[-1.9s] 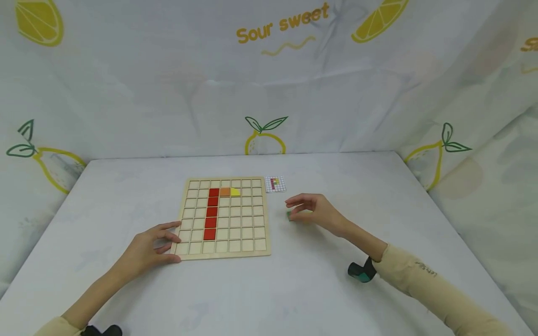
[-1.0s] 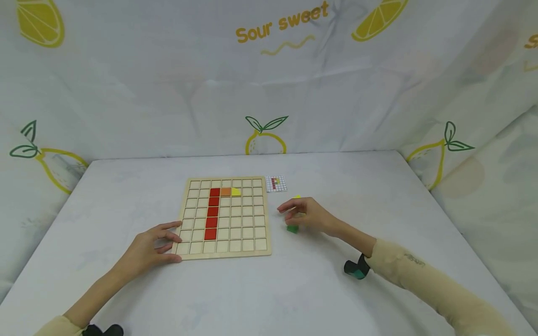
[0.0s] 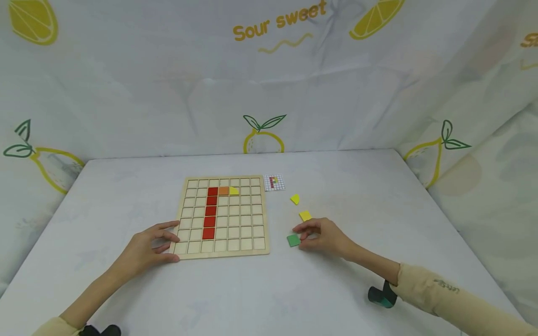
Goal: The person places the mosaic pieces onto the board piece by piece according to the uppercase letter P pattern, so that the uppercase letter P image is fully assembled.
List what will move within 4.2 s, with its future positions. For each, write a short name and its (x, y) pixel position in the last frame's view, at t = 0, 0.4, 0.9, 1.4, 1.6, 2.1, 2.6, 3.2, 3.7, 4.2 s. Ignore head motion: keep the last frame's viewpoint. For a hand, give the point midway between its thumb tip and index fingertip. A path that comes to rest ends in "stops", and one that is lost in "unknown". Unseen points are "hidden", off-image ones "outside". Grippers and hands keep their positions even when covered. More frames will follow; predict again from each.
green square tile: (293, 240) (293, 239) (294, 236) (297, 228) (295, 223) (281, 215) (266, 210) (241, 209) (231, 210) (227, 210)
right hand: (303, 241) (303, 242) (305, 236) (307, 229) (305, 225) (291, 216) (276, 210) (251, 210) (239, 210) (234, 211)

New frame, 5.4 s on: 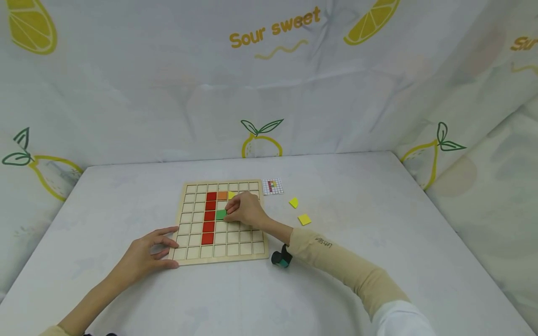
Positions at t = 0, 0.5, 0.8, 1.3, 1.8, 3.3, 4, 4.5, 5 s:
yellow quarter-circle tile: (294, 203) (294, 203) (294, 203) (294, 203) (294, 203) (294, 202) (297, 198) (304, 196) (294, 201)
right hand: (231, 216) (230, 216) (237, 213) (274, 197) (308, 191) (302, 204) (304, 201) (310, 199) (301, 203)

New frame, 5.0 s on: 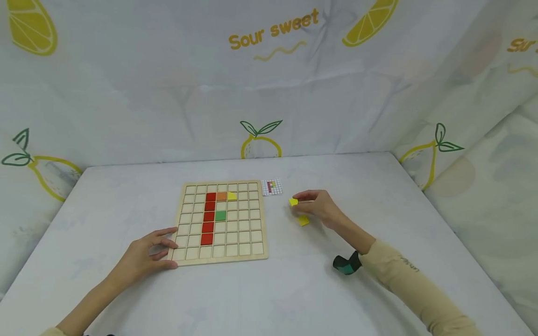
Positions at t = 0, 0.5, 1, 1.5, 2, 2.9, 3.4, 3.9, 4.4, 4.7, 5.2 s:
yellow quarter-circle tile: (293, 202) (276, 210) (258, 211) (242, 212) (236, 212) (233, 214) stops
right hand: (300, 204) (282, 212) (262, 214) (247, 215) (241, 214) (240, 215) (240, 214) (240, 213) (242, 210) (252, 204) (280, 203)

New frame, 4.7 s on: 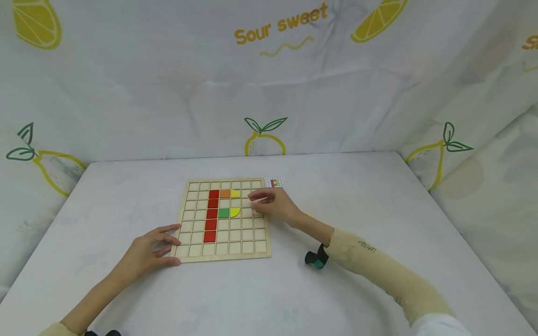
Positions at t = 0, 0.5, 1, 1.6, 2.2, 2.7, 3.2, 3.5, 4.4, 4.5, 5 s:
yellow square tile: (307, 219) (307, 219) (307, 219) (307, 219) (308, 220) (308, 219) (306, 213) (306, 206) (288, 197) (285, 197) (272, 196)
right hand: (256, 203) (284, 201) (305, 200) (316, 213) (316, 220) (315, 222) (316, 214) (316, 207) (298, 198) (295, 197) (281, 196)

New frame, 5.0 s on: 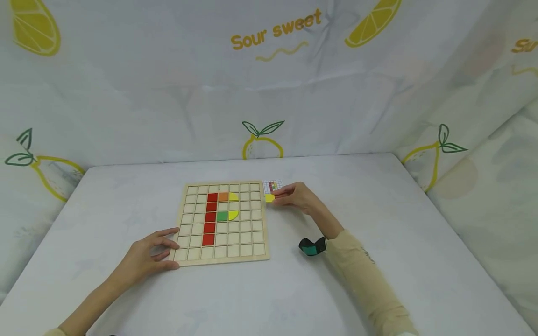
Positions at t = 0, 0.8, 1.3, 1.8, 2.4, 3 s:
yellow square tile: (270, 198) (248, 200) (240, 202) (237, 204) stops
right hand: (279, 199) (257, 202) (250, 203) (246, 204) stops

